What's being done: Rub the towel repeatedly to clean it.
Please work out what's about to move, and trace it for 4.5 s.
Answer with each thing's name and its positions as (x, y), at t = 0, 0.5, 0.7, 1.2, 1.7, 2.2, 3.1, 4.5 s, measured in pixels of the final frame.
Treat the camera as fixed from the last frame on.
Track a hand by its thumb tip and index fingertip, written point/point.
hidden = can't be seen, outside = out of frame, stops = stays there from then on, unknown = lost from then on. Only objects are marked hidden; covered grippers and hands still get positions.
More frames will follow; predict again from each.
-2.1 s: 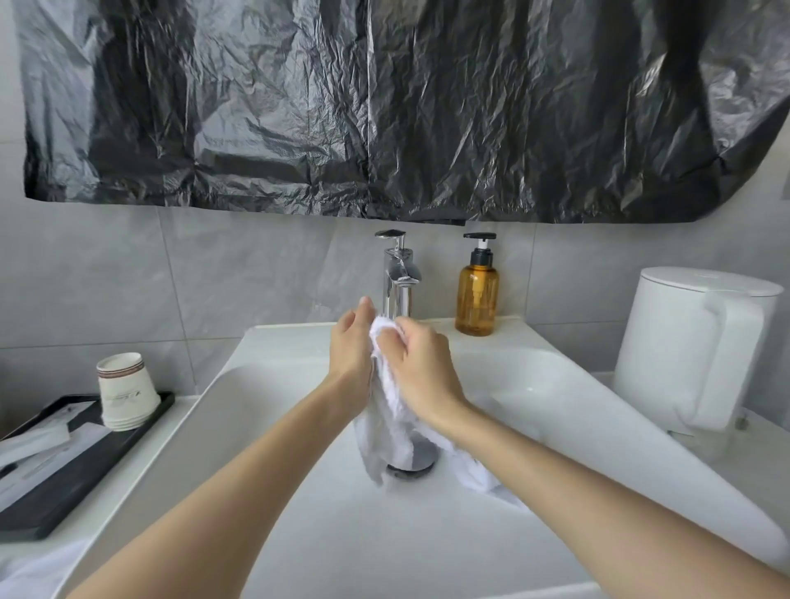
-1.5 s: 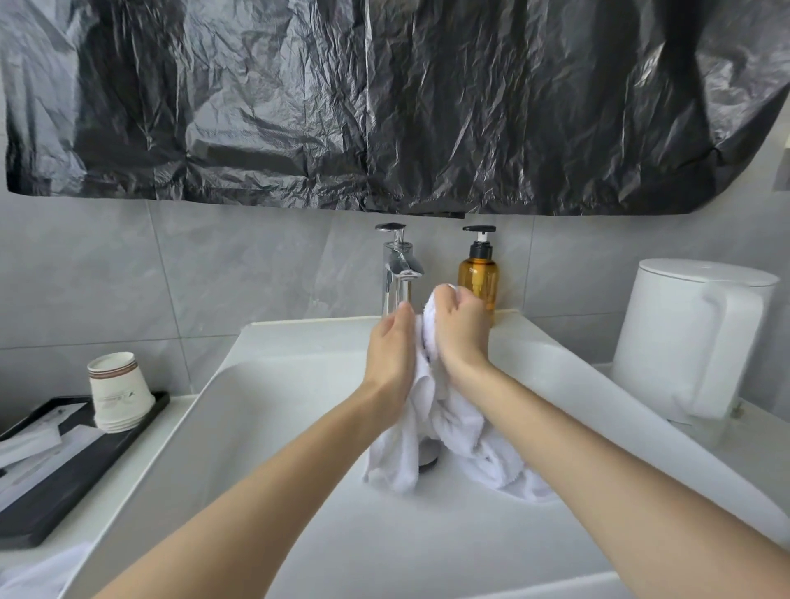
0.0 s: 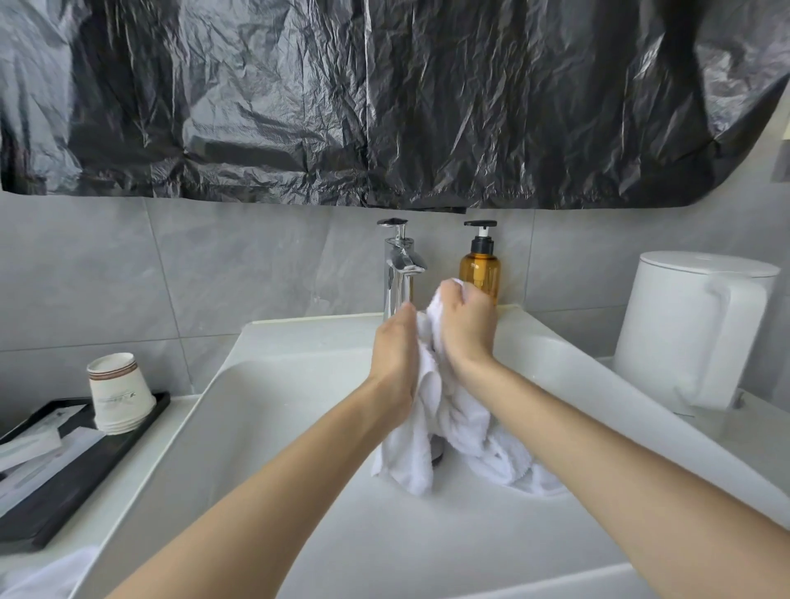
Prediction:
white towel: (449, 414) (446, 414) (435, 422) (425, 425) (415, 427) (441, 398) (388, 416) (385, 375)
left hand: (405, 309)/(435, 328) (413, 302)/(438, 326) (404, 309)/(429, 332) (395, 312)/(419, 331) (386, 304)/(414, 328) (410, 299)/(407, 326) (345, 237)/(333, 242) (264, 223)/(308, 251)
right hand: (444, 292)/(446, 309) (440, 297)/(438, 315) (418, 305)/(422, 330) (413, 311)/(408, 329) (404, 320)/(405, 342) (450, 266)/(460, 286) (390, 332)/(408, 351) (421, 341)/(437, 358)

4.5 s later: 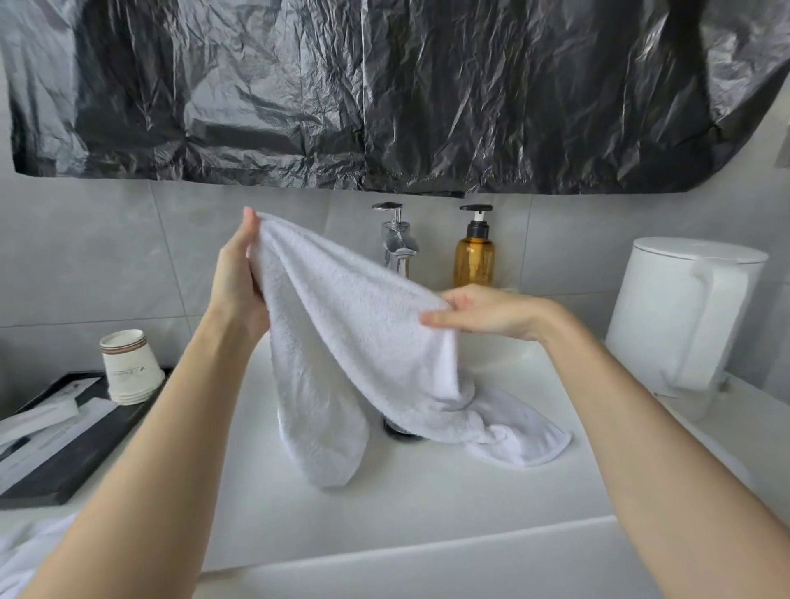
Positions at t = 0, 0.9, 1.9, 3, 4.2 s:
white towel: (377, 352) (427, 349) (397, 381) (423, 412) (413, 416)
left hand: (262, 206)/(303, 233) (330, 250)/(371, 275) (283, 244)/(324, 272) (388, 267)/(414, 296) (386, 285)/(402, 306)
right hand: (411, 320)/(427, 337) (473, 205)/(445, 235) (400, 370)/(398, 331) (415, 267)/(419, 290) (397, 284)/(401, 310)

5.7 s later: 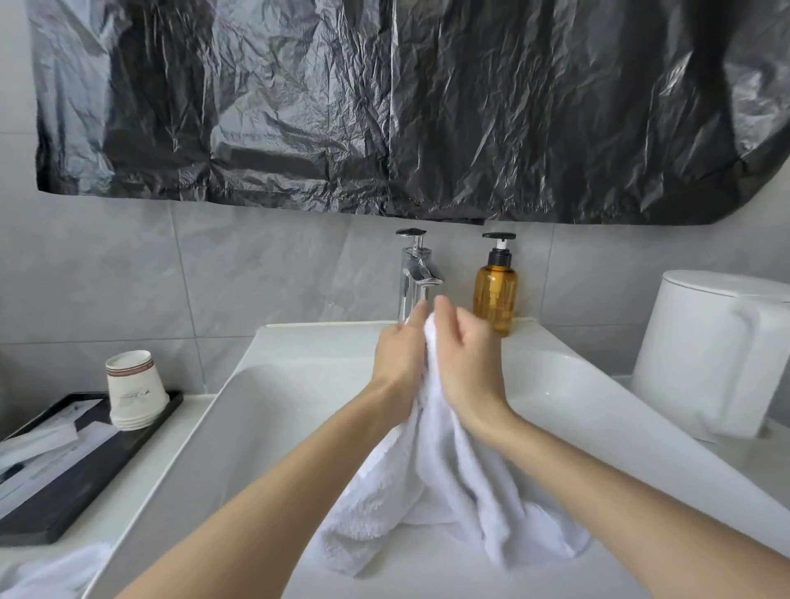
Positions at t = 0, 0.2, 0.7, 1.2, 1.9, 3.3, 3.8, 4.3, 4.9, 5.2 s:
white towel: (438, 463) (443, 460) (440, 434) (435, 453) (441, 461) (443, 466) (447, 464) stops
left hand: (426, 300)/(440, 336) (431, 296)/(449, 337) (394, 274)/(414, 312) (402, 281)/(419, 324) (416, 304)/(440, 340) (409, 312)/(438, 340) (419, 317)/(448, 346) (425, 312)/(452, 337) (434, 303)/(456, 338) (438, 305)/(460, 339)
right hand: (442, 296)/(450, 338) (451, 288)/(459, 328) (486, 269)/(489, 297) (430, 281)/(446, 328) (448, 290)/(459, 336) (439, 293)/(453, 339) (452, 288)/(461, 332) (458, 287)/(467, 328) (451, 290)/(467, 332) (449, 292)/(468, 332)

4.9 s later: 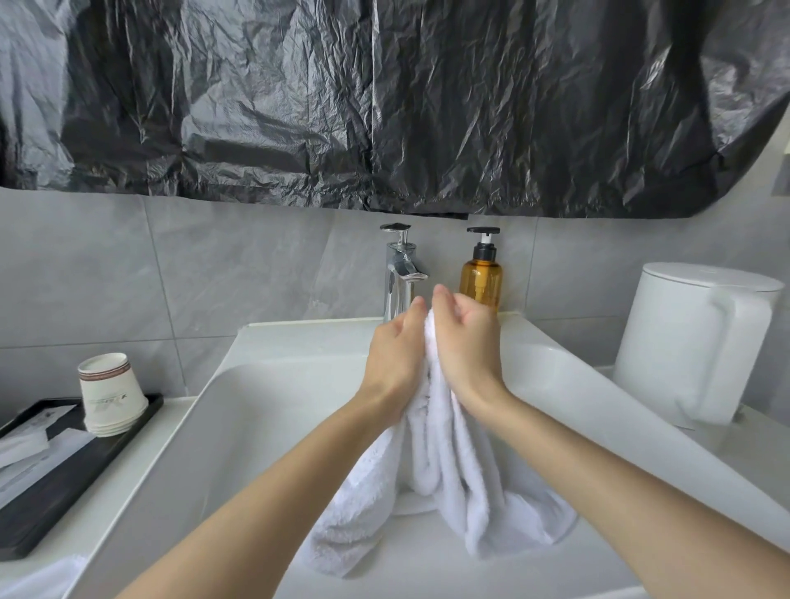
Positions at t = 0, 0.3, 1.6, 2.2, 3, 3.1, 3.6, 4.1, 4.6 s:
white towel: (432, 457) (432, 455) (424, 463) (424, 464) (421, 467) (432, 458) (404, 429) (371, 447) (399, 365)
left hand: (419, 298)/(443, 333) (424, 300)/(446, 335) (394, 304)/(422, 330) (397, 299)/(421, 327) (390, 301)/(415, 328) (396, 308)/(422, 330) (326, 251)/(353, 274) (301, 239)/(335, 262) (270, 230)/(268, 273)
right hand: (436, 285)/(453, 326) (434, 287)/(454, 327) (429, 295)/(443, 344) (421, 294)/(440, 339) (417, 303)/(436, 350) (438, 287)/(448, 327) (403, 308)/(432, 345) (373, 440)/(378, 436) (473, 238)/(481, 267)

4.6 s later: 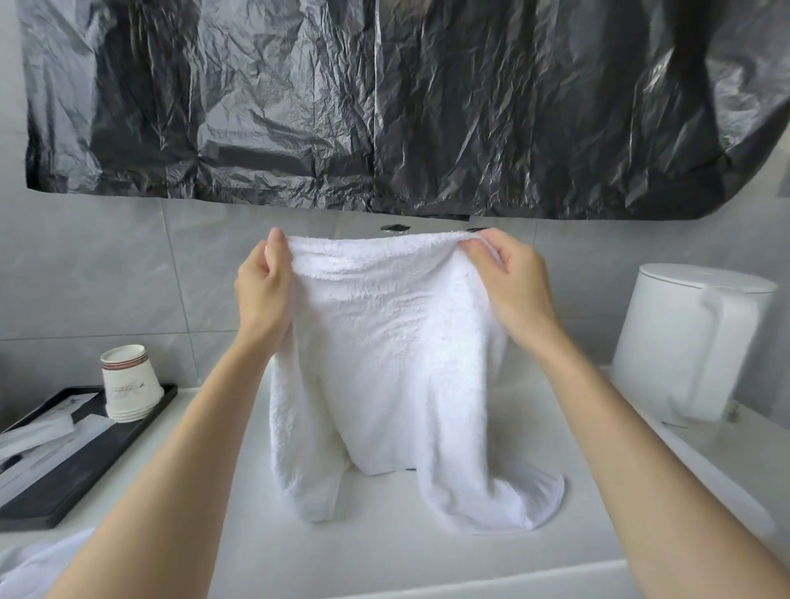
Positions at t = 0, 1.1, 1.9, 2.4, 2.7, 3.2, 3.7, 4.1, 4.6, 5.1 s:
white towel: (395, 358) (380, 402) (380, 376) (426, 386) (437, 420) (440, 423) (428, 429) (395, 412) (424, 359) (428, 351)
left hand: (277, 231)/(274, 271) (234, 230)/(268, 249) (186, 218)/(223, 229) (330, 236)/(363, 253) (408, 283)/(445, 301) (404, 289)/(441, 312) (406, 286)/(440, 313) (347, 235)/(373, 263) (416, 319)/(391, 288) (353, 263)/(353, 263)
right hand: (466, 239)/(474, 266) (429, 354)/(424, 367) (454, 365)/(460, 355) (478, 231)/(463, 249) (429, 261)/(441, 299) (449, 259)/(441, 288) (422, 276)/(430, 312) (372, 321)/(370, 287) (453, 256)/(467, 262) (497, 256)/(495, 251)

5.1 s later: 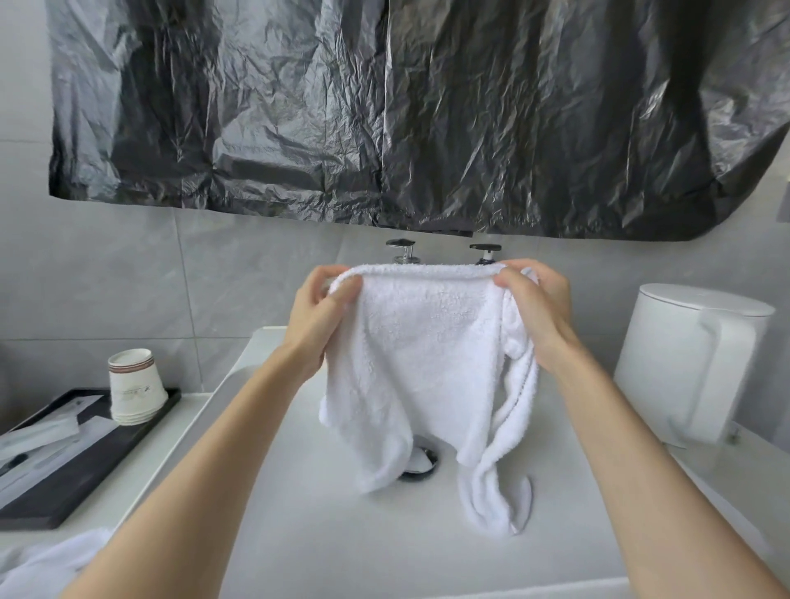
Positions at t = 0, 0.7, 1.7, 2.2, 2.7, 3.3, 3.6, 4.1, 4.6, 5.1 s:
white towel: (430, 364) (416, 436) (423, 393) (429, 443) (424, 441) (417, 446) stops
left hand: (359, 276)/(358, 276) (387, 287)/(386, 320) (347, 275)/(345, 300) (415, 305)/(414, 343) (406, 312)/(402, 342) (395, 316)/(385, 335) (399, 303)/(393, 337) (407, 315)/(400, 339) (398, 310)/(394, 332) (395, 326)/(387, 334)
right hand: (499, 273)/(497, 268) (405, 306)/(417, 309) (464, 286)/(479, 317) (448, 294)/(453, 327) (436, 301)/(442, 326) (421, 312)/(436, 338) (419, 314)/(431, 345) (435, 310)/(445, 335) (439, 297)/(440, 324) (438, 298)/(438, 328)

